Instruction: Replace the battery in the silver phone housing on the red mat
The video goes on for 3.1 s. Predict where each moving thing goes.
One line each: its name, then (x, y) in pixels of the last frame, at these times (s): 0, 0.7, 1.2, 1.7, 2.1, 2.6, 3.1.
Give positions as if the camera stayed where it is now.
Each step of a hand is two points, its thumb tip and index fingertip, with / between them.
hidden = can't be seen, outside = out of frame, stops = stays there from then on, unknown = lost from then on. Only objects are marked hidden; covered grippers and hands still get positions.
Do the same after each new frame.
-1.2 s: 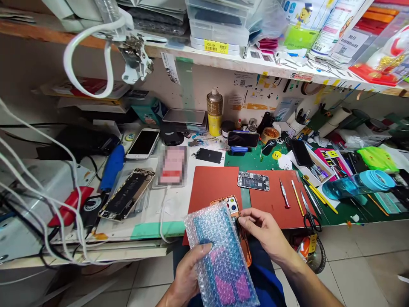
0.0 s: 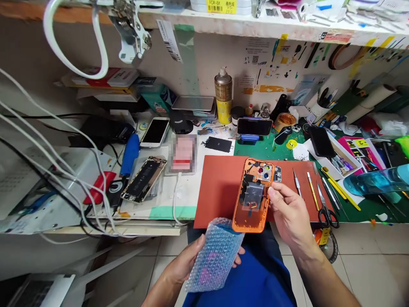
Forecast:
bubble wrap pouch: (215, 256) (218, 257) (217, 251) (218, 250) (218, 246) (216, 243) (226, 236)
orange phone housing: (253, 196) (235, 205) (228, 212) (226, 222) (222, 232) (218, 246) (226, 240)
left hand: (205, 233)/(237, 242) (207, 231)/(242, 241) (208, 216)/(241, 228) (208, 214)/(242, 226) (211, 213)/(242, 223) (212, 211)/(242, 223) (229, 227)/(239, 219)
right hand: (269, 189)/(265, 185) (251, 199)/(247, 197) (252, 193)/(246, 189) (245, 195)/(242, 192) (242, 201)/(239, 201) (238, 212)/(238, 217) (247, 203)/(247, 193)

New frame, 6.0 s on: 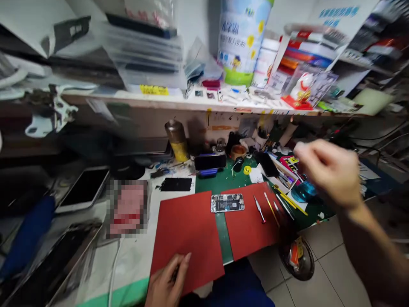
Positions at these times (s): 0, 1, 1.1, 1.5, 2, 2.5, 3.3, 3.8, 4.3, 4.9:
silver phone housing with battery: (228, 203) (221, 206) (218, 212) (194, 254) (196, 258) (197, 257) (197, 256) (195, 255) (197, 257) (196, 264)
left hand: (196, 268)/(190, 269) (190, 265)/(196, 259) (191, 259)/(199, 247) (186, 247)/(192, 235) (192, 240)/(198, 237) (192, 242)/(197, 234) (190, 240)/(196, 232) (190, 239)/(195, 231) (188, 240)/(197, 233) (187, 244)/(196, 240)
right hand: (292, 149)/(292, 164) (228, 212)/(217, 196) (221, 221)/(213, 199) (200, 249)/(205, 232) (200, 257)/(202, 268) (197, 259)/(208, 267) (195, 267)/(200, 260) (195, 265)/(199, 257) (195, 268)/(200, 259) (191, 273)/(198, 270)

